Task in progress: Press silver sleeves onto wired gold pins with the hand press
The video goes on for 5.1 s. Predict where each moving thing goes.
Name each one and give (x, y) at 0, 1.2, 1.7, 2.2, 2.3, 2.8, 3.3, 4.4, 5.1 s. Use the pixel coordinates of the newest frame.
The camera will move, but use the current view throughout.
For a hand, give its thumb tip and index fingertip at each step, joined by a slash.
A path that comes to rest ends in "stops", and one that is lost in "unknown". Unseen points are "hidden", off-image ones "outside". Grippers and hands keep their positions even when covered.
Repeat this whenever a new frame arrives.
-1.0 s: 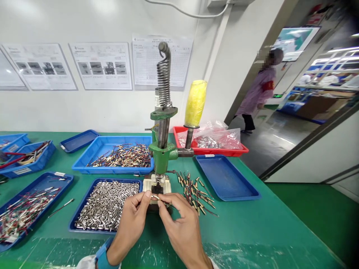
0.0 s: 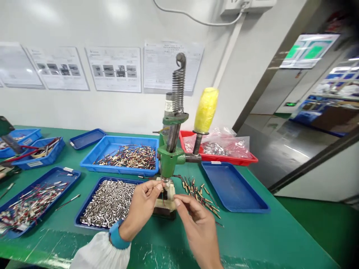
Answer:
press lever with yellow grip: (204, 117) (204, 117) (204, 117) (204, 117) (204, 117) (204, 117) (204, 117) (204, 117) (212, 119)
gold pin with wire: hidden hidden hidden (181, 188) (181, 190) (162, 199) (162, 196) (162, 187) (163, 183)
small silver sleeve: hidden hidden hidden (150, 184) (151, 187) (156, 192) (159, 191) (162, 180) hidden
left hand: (166, 184)/(168, 187) (151, 160)/(150, 162) (138, 177)/(141, 178) (151, 185)/(152, 186) (152, 184)/(154, 189) (157, 189)/(159, 194) (161, 193)/(165, 191) (167, 177)/(168, 185) (164, 181)/(168, 182)
right hand: (176, 200)/(173, 197) (210, 156)/(215, 148) (180, 184)/(179, 185) (183, 188)/(182, 185) (179, 192)/(179, 191) (161, 200)/(161, 200) (161, 202)/(162, 202) (181, 196)/(180, 193) unknown

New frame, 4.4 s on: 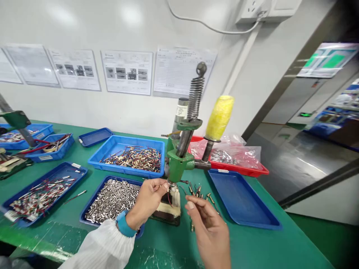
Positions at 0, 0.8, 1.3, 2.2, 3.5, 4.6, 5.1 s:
press lever with yellow grip: (218, 124) (227, 126) (234, 128) (217, 124) stops
gold pin with wire: hidden hidden hidden (189, 194) (165, 202) (167, 192) (168, 186)
small silver sleeve: hidden hidden hidden (145, 188) (160, 195) (168, 184) hidden
left hand: (175, 182)/(174, 190) (170, 186)/(174, 186) (172, 184)/(174, 186) (146, 184)/(147, 186) (162, 192)/(164, 197) (172, 185)/(173, 186) (171, 182)/(175, 187)

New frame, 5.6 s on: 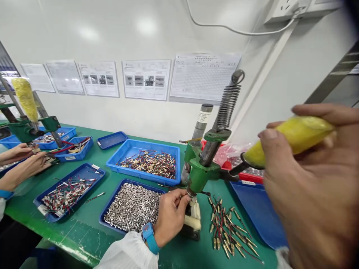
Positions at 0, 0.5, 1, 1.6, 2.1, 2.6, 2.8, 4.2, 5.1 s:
press lever with yellow grip: (283, 142) (246, 131) stops
gold pin with wire: hidden hidden (209, 208) (191, 215) (187, 214) (193, 214) (190, 204) hidden hidden
small silver sleeve: hidden hidden (168, 196) (179, 205) (183, 209) (188, 200) (190, 195) hidden hidden
left hand: (190, 195)/(195, 197) (164, 165)/(163, 162) (171, 196)/(168, 196) (182, 200)/(183, 209) (187, 206)/(190, 216) (194, 213)/(194, 210) (196, 195)/(196, 200) (163, 162)/(160, 159) (184, 203)/(183, 199)
right hand: (261, 127)/(291, 98) (219, 221)/(210, 214) (208, 212)/(204, 209) (194, 219)/(188, 214) (193, 220)/(186, 213) (194, 217)/(186, 215) (208, 217)/(202, 212) (213, 203)/(212, 203) (203, 214)/(200, 217)

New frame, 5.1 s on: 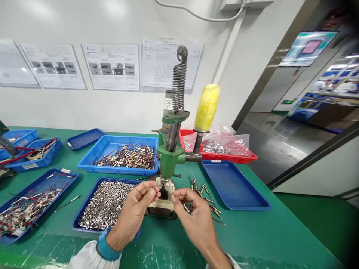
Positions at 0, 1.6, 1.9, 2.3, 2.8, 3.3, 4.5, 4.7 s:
press lever with yellow grip: (205, 114) (205, 114) (203, 113) (210, 111) (219, 108) (206, 107) stops
gold pin with wire: (172, 195) (161, 183) (162, 184) (161, 184) (163, 180) (145, 180) hidden hidden
small silver sleeve: (158, 191) hidden hidden hidden hidden (151, 183) hidden hidden
left hand: (157, 190)/(158, 186) (165, 177)/(161, 190) (162, 181)/(163, 192) (162, 181)/(165, 191) (162, 178)/(164, 182) (139, 174)/(142, 169) (136, 211)/(143, 197) (138, 200)/(135, 204)
right hand: (174, 196)/(173, 199) (198, 173)/(201, 166) (193, 101)/(205, 86) unknown

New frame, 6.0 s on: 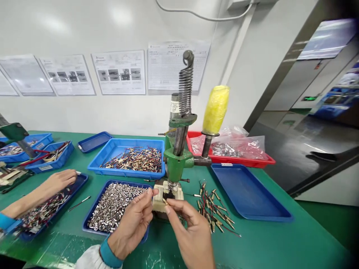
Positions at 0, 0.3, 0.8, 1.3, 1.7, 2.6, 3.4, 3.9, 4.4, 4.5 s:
gold pin with wire: (167, 203) (161, 202) (167, 201) (170, 187) (170, 186) hidden hidden hidden hidden hidden
gold pin with wire: hidden hidden hidden hidden hidden hidden (183, 205) (174, 208) (172, 205) (173, 205)
small silver sleeve: (154, 192) (158, 196) (165, 198) (169, 182) hidden hidden hidden hidden hidden hidden
small silver sleeve: hidden hidden hidden hidden hidden hidden (159, 194) (167, 203) (169, 202) (170, 202)
left hand: (153, 190)/(157, 192) (161, 196)/(163, 195) (167, 199)/(170, 196) (176, 180)/(172, 190) (172, 186)/(176, 186) (138, 160)/(138, 161) (160, 192)/(160, 199) (168, 198)/(171, 203) (170, 205)/(175, 201) (173, 204)/(176, 200)
right hand: (167, 206)/(165, 203) (161, 207)/(158, 206) (167, 206)/(163, 202) (206, 192)/(203, 188) (208, 104)/(219, 83) (195, 194)/(192, 196) (182, 207)/(182, 206) (171, 209)/(171, 210) stops

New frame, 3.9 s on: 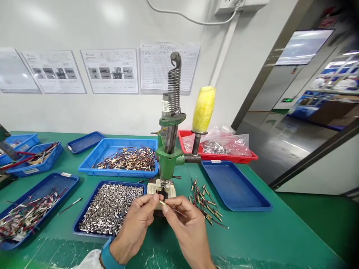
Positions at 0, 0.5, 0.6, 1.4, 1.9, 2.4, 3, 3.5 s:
press lever with yellow grip: (203, 116) (203, 116) (203, 116) (203, 116) (221, 121) (202, 117) stops
gold pin with wire: (165, 205) (164, 202) (165, 202) (164, 185) (164, 184) hidden hidden hidden
gold pin with wire: hidden hidden hidden hidden hidden hidden (185, 187) (163, 202)
left hand: (159, 195)/(163, 200) (162, 202)/(167, 198) (164, 201)/(168, 197) (165, 182)/(168, 185) (164, 184)/(168, 183) (136, 152)/(136, 156) (140, 187)/(144, 188) (149, 193)/(154, 198)
right hand: (163, 205)/(163, 207) (165, 207)/(163, 206) (165, 207)/(163, 205) (206, 142)/(215, 130) (206, 114)/(225, 81) (195, 186)/(188, 186) (184, 187)/(181, 187) (164, 205)/(162, 204)

